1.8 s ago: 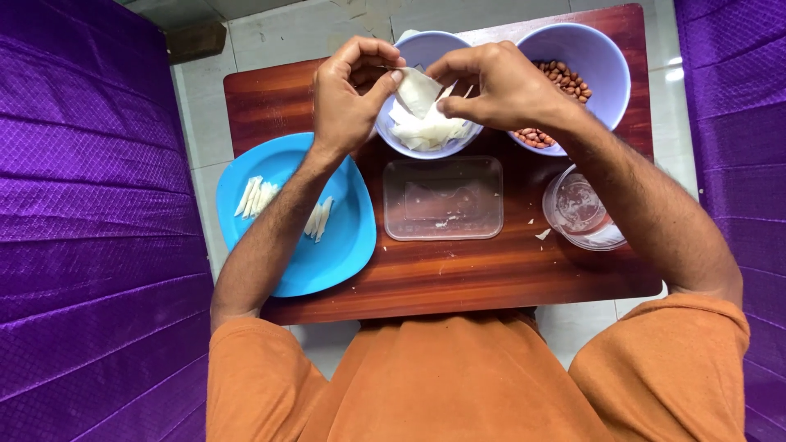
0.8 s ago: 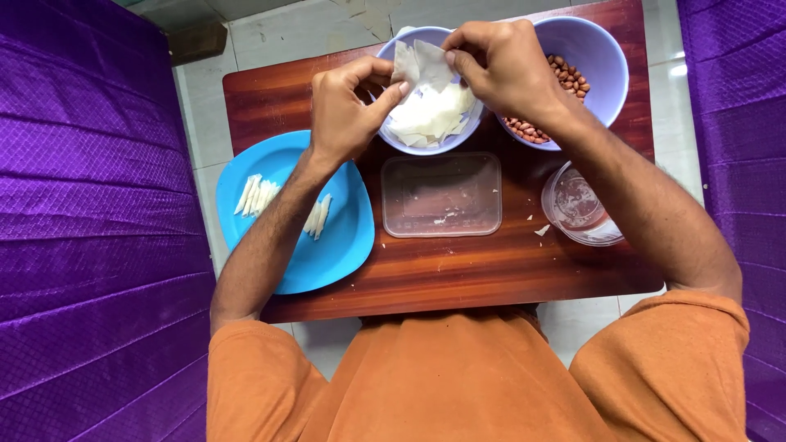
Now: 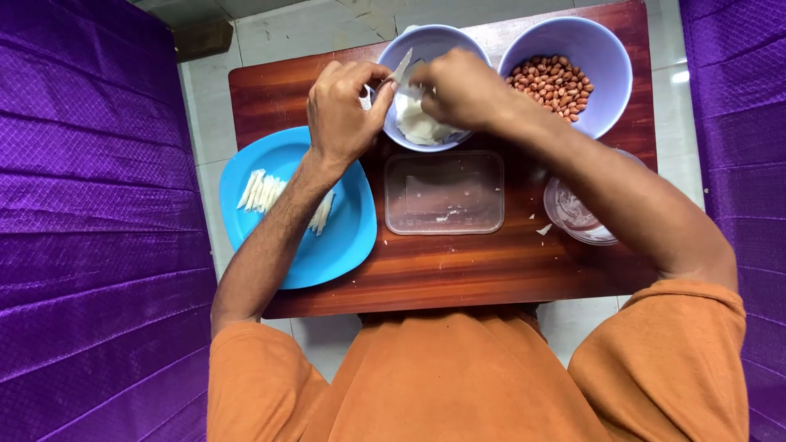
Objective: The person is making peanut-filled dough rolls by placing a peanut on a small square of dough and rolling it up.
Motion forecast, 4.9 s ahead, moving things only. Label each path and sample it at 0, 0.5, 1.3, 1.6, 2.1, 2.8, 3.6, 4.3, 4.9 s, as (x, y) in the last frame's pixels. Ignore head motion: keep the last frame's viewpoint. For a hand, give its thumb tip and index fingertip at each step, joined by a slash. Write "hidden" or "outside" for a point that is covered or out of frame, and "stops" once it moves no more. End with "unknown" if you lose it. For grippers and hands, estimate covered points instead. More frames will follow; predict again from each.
small white dough square: (402, 66) (439, 85) (451, 122) (473, 149) (466, 201) (468, 170) (468, 198) stops
left hand: (388, 82)/(387, 78) (425, 109)/(426, 65) (442, 135)/(437, 90) (459, 162)/(457, 110) (449, 204)/(459, 172) (458, 202)/(459, 175) (459, 209)/(454, 194) (458, 211)/(449, 180) (459, 211)/(449, 179)
right hand: (433, 96)/(417, 90) (459, 89)/(431, 58) (469, 116)/(457, 97) (466, 164)/(460, 114) (468, 209)/(459, 191) (472, 202)/(463, 177) (467, 202)/(461, 186) (471, 195)/(466, 200) (468, 194)/(466, 200)

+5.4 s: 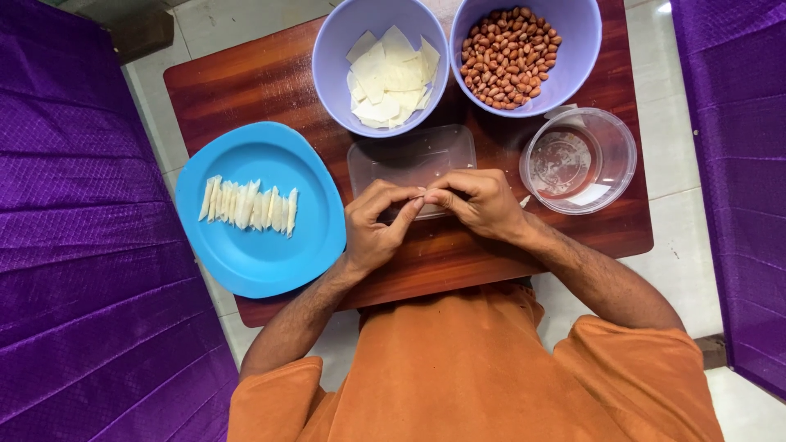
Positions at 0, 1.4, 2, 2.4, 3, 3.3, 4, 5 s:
small white dough square: (424, 194) (418, 189) (421, 173) (427, 163) stops
left hand: (421, 200)/(421, 191) (418, 190)/(419, 166) (421, 194)/(428, 184) (428, 200)/(433, 194) (484, 104)/(489, 76) (481, 84)/(473, 28) (470, 32)/(476, 14) (472, 25)/(488, 16)
right hand: (430, 191)/(427, 197) (436, 180)/(430, 174) (434, 179)/(433, 174) (462, 196)/(456, 191) (545, 36)/(536, 29) (511, 31)/(513, 34) (528, 4)/(532, 8) (534, 24)/(533, 25)

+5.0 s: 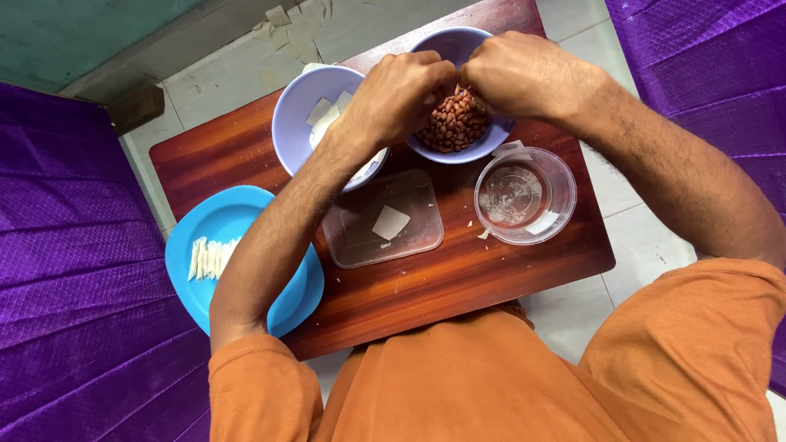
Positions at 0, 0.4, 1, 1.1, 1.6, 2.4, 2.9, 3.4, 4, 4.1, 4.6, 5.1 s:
left hand: (430, 94)/(442, 86) (435, 91)/(435, 86) (427, 107)/(428, 94) (427, 108)/(430, 93) (419, 87)/(433, 80) (422, 91)/(426, 89) (419, 95)/(428, 85) (418, 101)/(428, 89) (419, 122)/(442, 70) (425, 115)/(433, 89) (435, 85)/(451, 75) (431, 92)/(445, 77)
right hand: (484, 89)/(483, 90) (468, 116)/(460, 112) (473, 73)/(459, 68) (469, 79)/(459, 71) (470, 81)/(448, 71) (473, 110)/(439, 104) (464, 76)/(447, 68) (481, 73)/(432, 53) (468, 85)/(444, 62) (473, 86)/(445, 62) (482, 83)/(453, 45) (486, 86)/(459, 63)

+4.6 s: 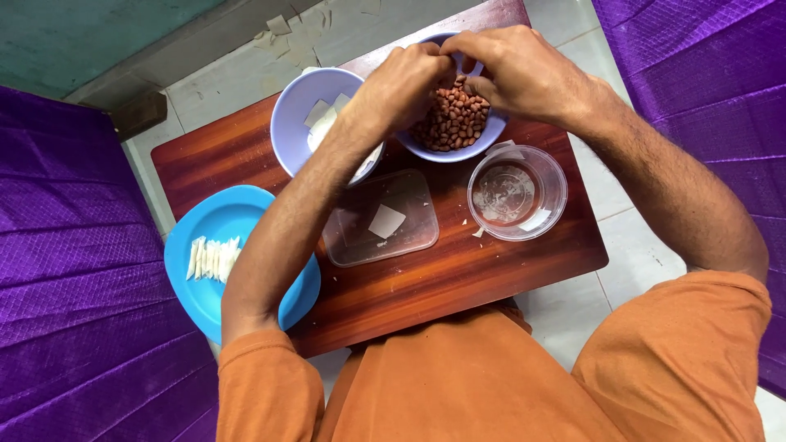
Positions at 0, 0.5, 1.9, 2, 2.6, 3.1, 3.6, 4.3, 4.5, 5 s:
left hand: (430, 87)/(446, 77) (425, 94)/(439, 78) (408, 87)/(425, 73) (411, 86)/(419, 74) (410, 95)/(428, 73) (407, 95)/(415, 81) (409, 87)/(412, 80) (417, 104)/(427, 71) (429, 110)/(453, 75) (422, 99)/(431, 80)
right hand: (476, 84)/(447, 47) (480, 86)/(453, 65) (444, 110)/(443, 113) (450, 110)/(447, 106) (456, 115)/(447, 109) (424, 103)/(435, 109) (426, 97)/(432, 106) (474, 80)/(473, 80) (478, 77)/(461, 77) (480, 104)/(466, 107)

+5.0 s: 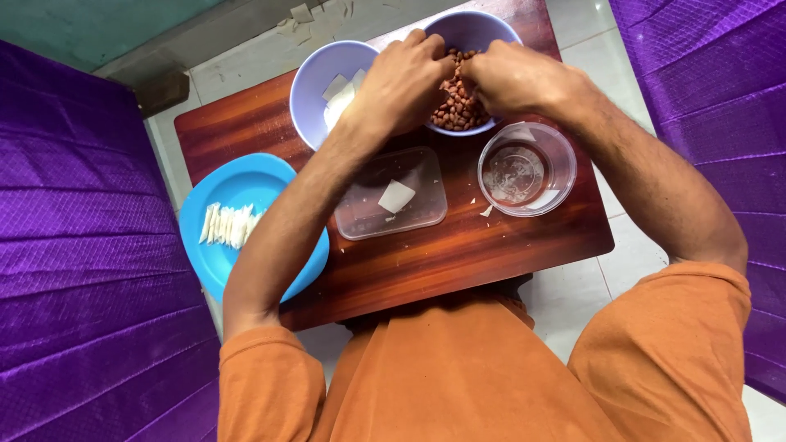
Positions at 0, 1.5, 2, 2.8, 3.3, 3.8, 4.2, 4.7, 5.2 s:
left hand: (433, 84)/(444, 65) (394, 217)/(391, 213) stops
right hand: (490, 90)/(476, 93) (406, 218)/(401, 209) (415, 216)/(409, 210) (400, 216)/(408, 214) (397, 212)/(412, 213) (403, 215)/(404, 213) (399, 215)/(404, 214) stops

